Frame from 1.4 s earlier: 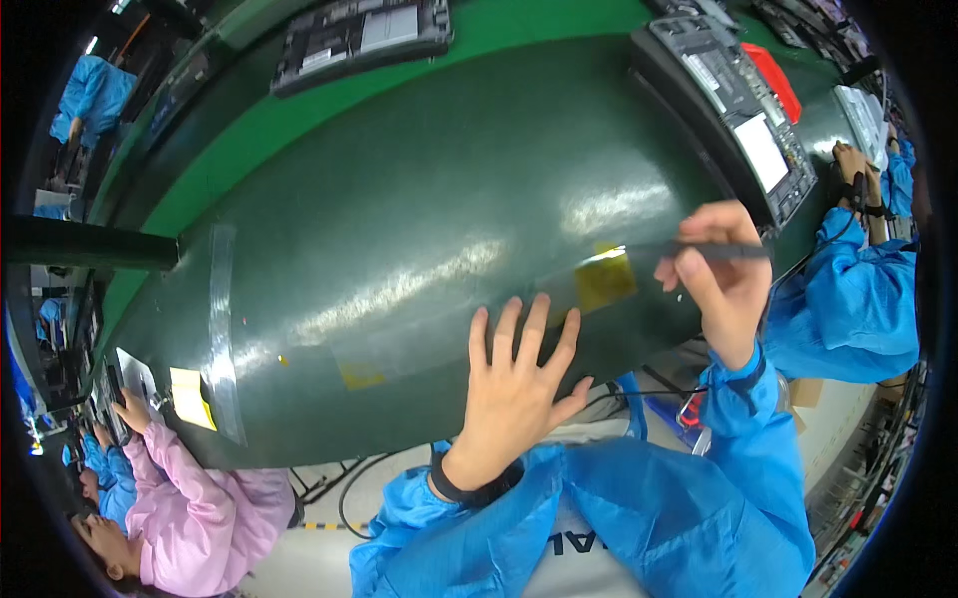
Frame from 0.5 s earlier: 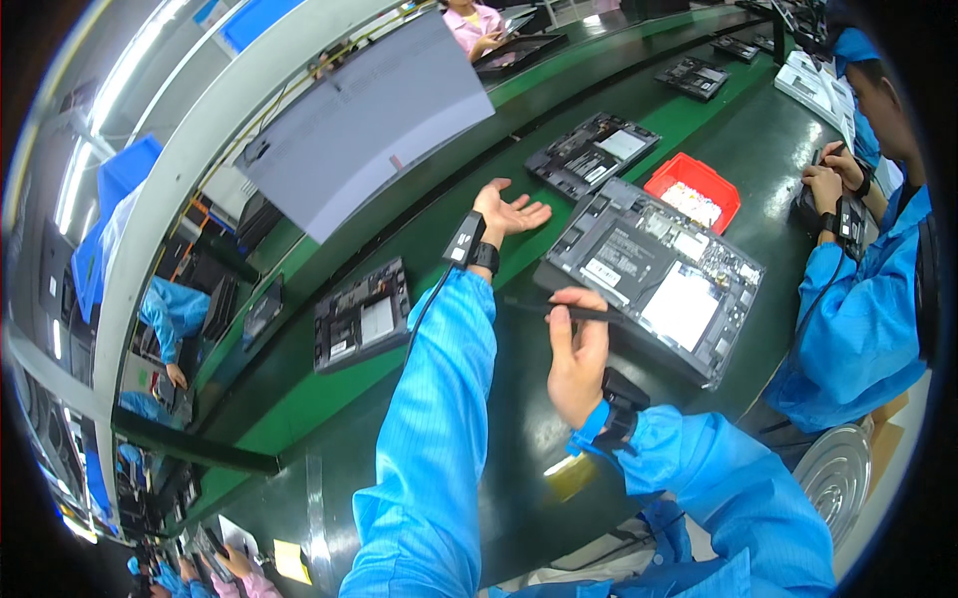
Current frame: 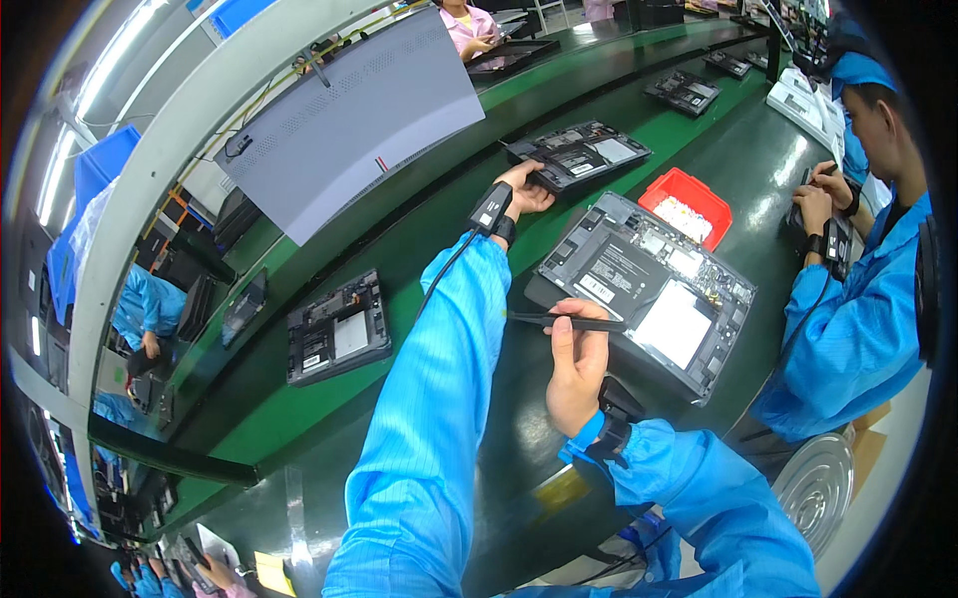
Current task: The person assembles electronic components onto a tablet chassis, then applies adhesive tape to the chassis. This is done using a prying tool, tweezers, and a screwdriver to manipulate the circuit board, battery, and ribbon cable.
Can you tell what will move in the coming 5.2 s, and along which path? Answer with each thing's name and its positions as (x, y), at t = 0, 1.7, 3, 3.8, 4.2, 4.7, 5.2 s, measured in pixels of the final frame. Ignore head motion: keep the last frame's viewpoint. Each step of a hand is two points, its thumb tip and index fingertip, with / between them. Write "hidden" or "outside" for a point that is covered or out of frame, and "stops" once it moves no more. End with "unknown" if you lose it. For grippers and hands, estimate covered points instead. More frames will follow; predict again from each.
black tweezers: (572, 321) (486, 362) (513, 345) (496, 411) (486, 392) (491, 443) (498, 414)
open tablet chassis: (578, 155) (452, 433) stops
small yellow tape piece: hidden (482, 422) (476, 402) (476, 402) (476, 402) hidden hidden
left hand: (542, 161)/(541, 168) (484, 462)/(494, 435) (500, 452)/(481, 392) (472, 483)/(471, 448) (473, 482)/(473, 450) (474, 480)/(477, 451) (474, 476)/(482, 442)
right hand: (559, 314)/(561, 300) (477, 370)/(482, 334) (503, 349)/(514, 331) (510, 407)/(500, 393) (495, 400)/(485, 386) (498, 450)/(485, 429) (509, 417)/(503, 402)

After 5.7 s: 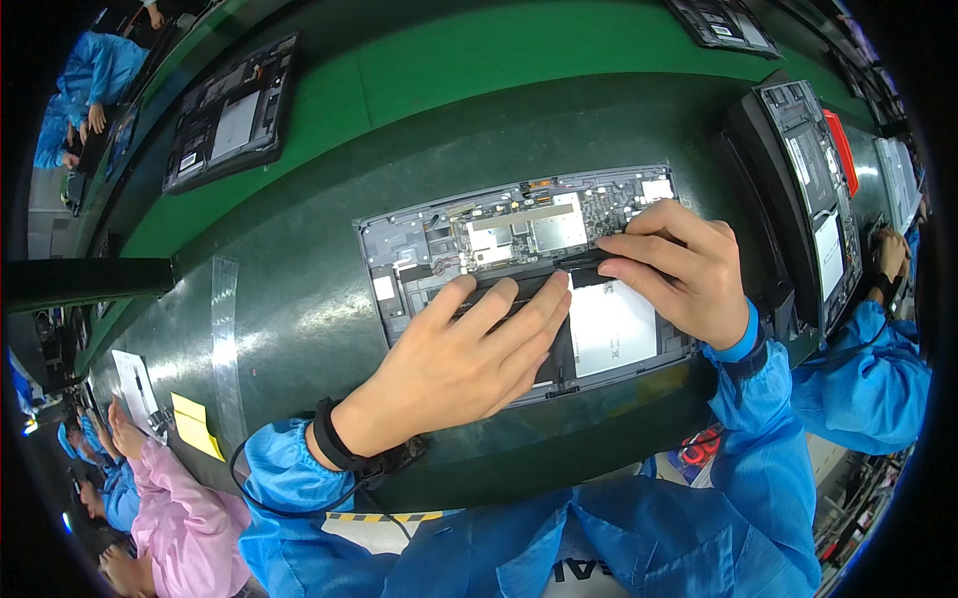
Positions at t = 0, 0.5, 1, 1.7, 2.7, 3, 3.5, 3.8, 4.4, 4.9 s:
black tweezers: (593, 259) (594, 253) (594, 248) (646, 245) (654, 215) (660, 216) (592, 191) (621, 289) (674, 478) (706, 387)
left hand: (522, 349)/(554, 298) (521, 348)/(556, 294) (524, 345)/(559, 288) (536, 337)/(569, 280) (546, 326)/(576, 273) (544, 326)/(574, 272) (547, 320)/(576, 268) (544, 320)/(576, 269) (589, 472)/(610, 456) (587, 449)/(620, 394)
right hand: (609, 267)/(613, 244) (609, 263)/(613, 238) (611, 262)/(614, 237) (629, 247)/(648, 241) (610, 230)/(625, 228) (620, 229)/(633, 228) (592, 227)/(595, 181) (611, 260)/(586, 234) (639, 482)/(647, 454) (685, 390)/(697, 378)

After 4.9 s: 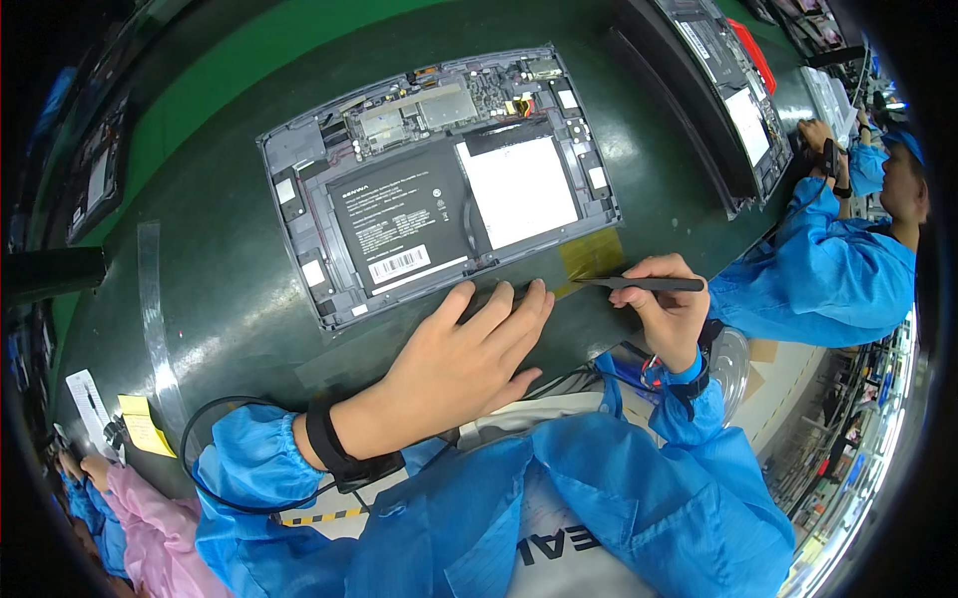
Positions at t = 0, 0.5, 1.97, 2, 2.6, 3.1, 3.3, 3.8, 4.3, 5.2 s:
black tweezers: (641, 283) (643, 316) (617, 170) (627, 161) (663, 155) (685, 156) (681, 157) (663, 154) (579, 97) (546, 126)
open tablet chassis: (437, 179) (437, 179) (443, 156) (442, 157) (267, 10) outside stops
open tablet chassis: outside outside outside outside outside outside outside (465, 131) (494, 125) (494, 125)
small yellow tape piece: (522, 106) (522, 106) (555, 99) (554, 101) hidden hidden hidden hidden hidden hidden
small yellow tape piece: (566, 289) (568, 282) (511, 181) (510, 181) hidden hidden hidden hidden hidden hidden
left hand: (524, 370)/(543, 300) (524, 344)/(556, 286) (477, 283)/(506, 220) (482, 285)/(508, 220) (255, 90)/(259, 46) outside outside (330, 190)/(350, 189) (510, 226)/(523, 184) (504, 217)/(512, 166)
right hand: (617, 288)/(629, 275) (612, 303)/(614, 277) (595, 173)/(592, 154) (605, 164)/(602, 146) (640, 156)/(639, 140) (665, 158)/(667, 143) (663, 156)/(662, 140) (670, 157)/(654, 142) (606, 101)/(604, 94) (568, 139)/(558, 110)

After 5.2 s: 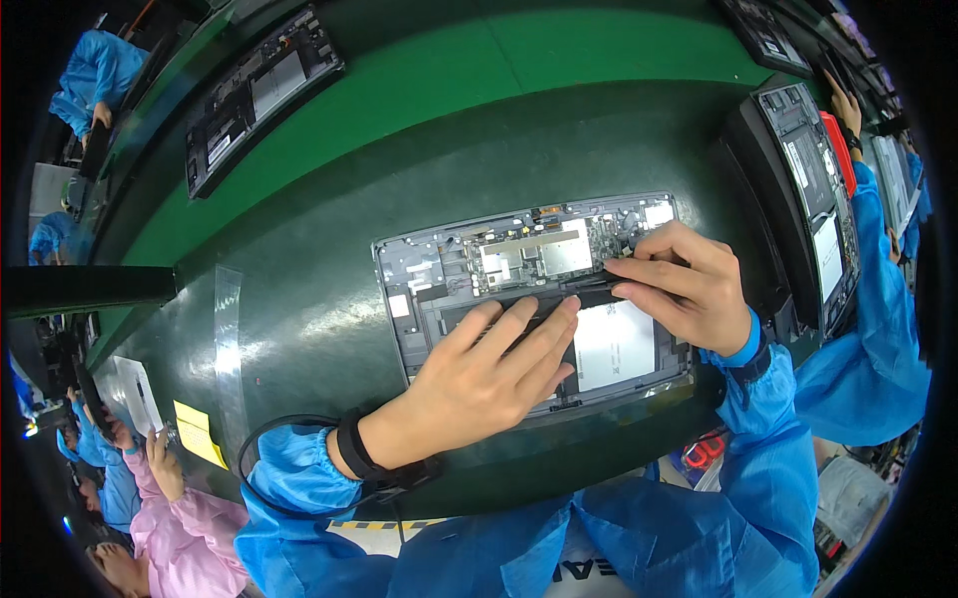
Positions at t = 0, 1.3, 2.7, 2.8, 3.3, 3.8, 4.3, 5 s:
black tweezers: (602, 280) (601, 276) (674, 249) (675, 248) (674, 242) (599, 190) (618, 302) (614, 329)
left hand: (549, 366)/(562, 324) (552, 363)/(569, 321) (561, 339)/(582, 304) (562, 337)/(584, 303) (563, 333)/(583, 292) (572, 326)/(588, 285) (564, 322)/(587, 280) (576, 348)/(592, 315)
right hand: (622, 292)/(616, 266) (625, 285)/(620, 261) (627, 260)/(632, 259) (629, 259)/(632, 257) (630, 254)/(632, 249) (601, 244)/(611, 207) (632, 278)/(602, 249) (635, 349)/(620, 309)

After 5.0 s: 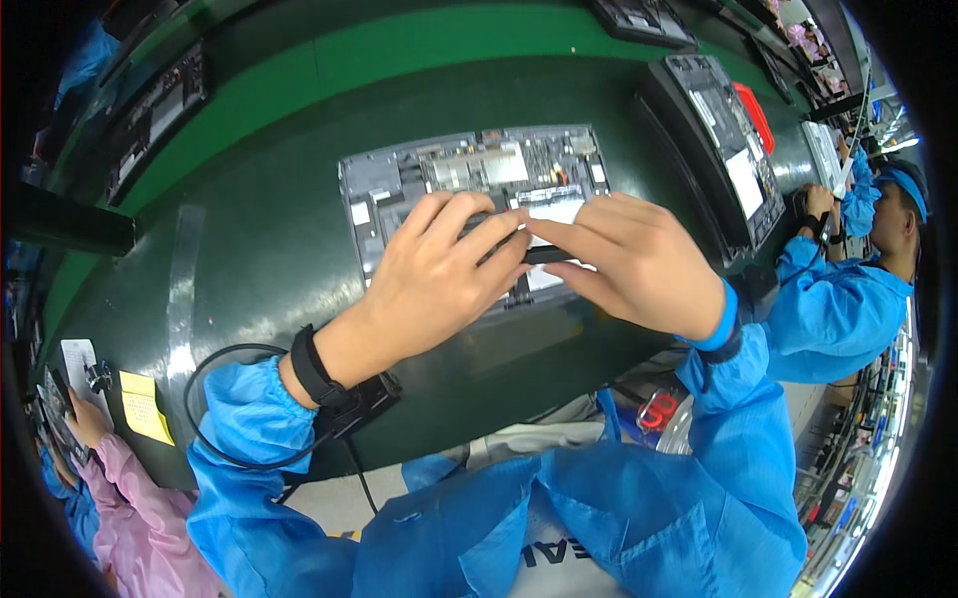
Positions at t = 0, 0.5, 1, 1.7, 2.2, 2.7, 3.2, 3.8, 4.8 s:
black tweezers: (548, 254) (643, 388) (643, 342) (623, 246) (609, 256) (640, 271) (642, 328) (675, 295) (721, 267)
small yellow tape piece: hidden (585, 328) (582, 328) (534, 234) (525, 247) (494, 194) stops
small yellow tape piece: hidden hidden hidden hidden hidden hidden hidden (622, 294) (646, 253)
left hand: (514, 280)/(526, 242) (556, 398)/(574, 369) (535, 370)/(559, 330) (471, 313)/(518, 268) (477, 316)/(514, 268) (508, 323)/(546, 299) (522, 342)/(563, 314) (557, 375)/(596, 327) (568, 371)/(604, 333)
right hand: (570, 274)/(551, 232) (603, 393)/(614, 370) (613, 341)/(619, 323) (599, 257)/(600, 239) (587, 264)/(588, 249) (643, 273)/(625, 262) (631, 343)/(629, 332) (656, 297)/(651, 291) (700, 276)/(703, 251)

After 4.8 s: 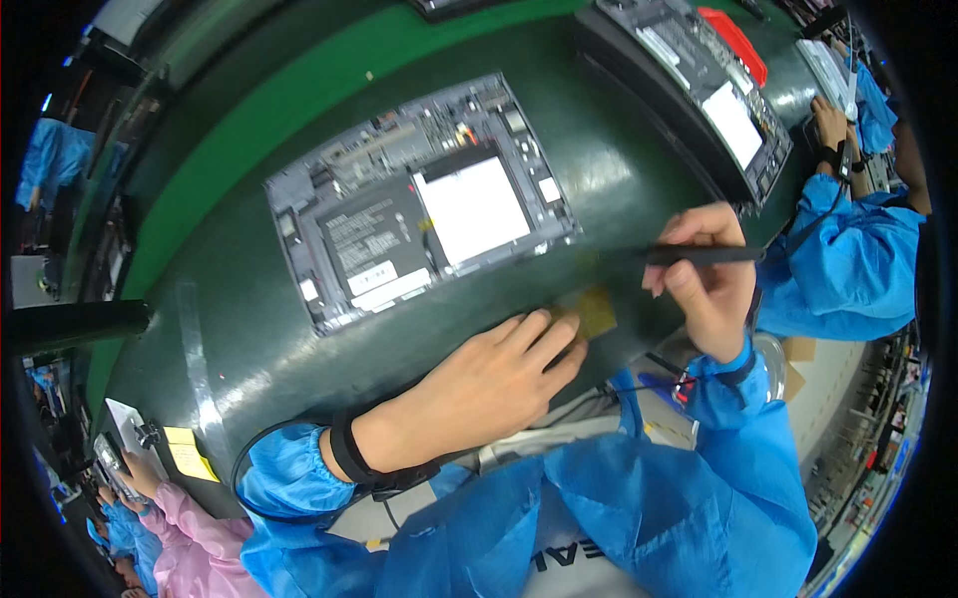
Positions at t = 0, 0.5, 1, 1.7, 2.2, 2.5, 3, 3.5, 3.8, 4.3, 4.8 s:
black tweezers: (689, 254) (491, 43) (512, 73) (487, 92) (528, 63) (501, 89) (501, 80) (578, 55) (490, 126) (490, 187) (432, 180)
open tablet chassis: (419, 200) (419, 200) (419, 200) (419, 200) (403, 218) (282, 151) (193, 116) stops
open tablet chassis: outside outside outside outside outside outside outside (365, 103) (391, 218) (394, 235) (394, 235)
small yellow tape piece: (588, 257) (459, 102) (508, 152) (497, 171) (466, 171) hidden hidden hidden hidden hidden hidden
left hand: (539, 390)/(570, 346) (466, 194)/(462, 135) (476, 236)/(513, 198) (473, 242)/(508, 199) (467, 313)/(490, 238) (307, 196)/(314, 139) (348, 4)/(343, 18) (258, 155)/(276, 152) (296, 284)/(298, 276) (419, 279)/(406, 237) (420, 282)/(408, 242)
right hand: (661, 272)/(663, 238) (486, 34)/(501, 15) (501, 72)/(509, 54) (481, 102)/(494, 76) (517, 65)/(531, 43) (494, 91)/(504, 61) (496, 85)/(510, 57) (577, 53)/(571, 26) (484, 133)/(491, 103) (510, 187)/(502, 160) (449, 178)/(451, 161)

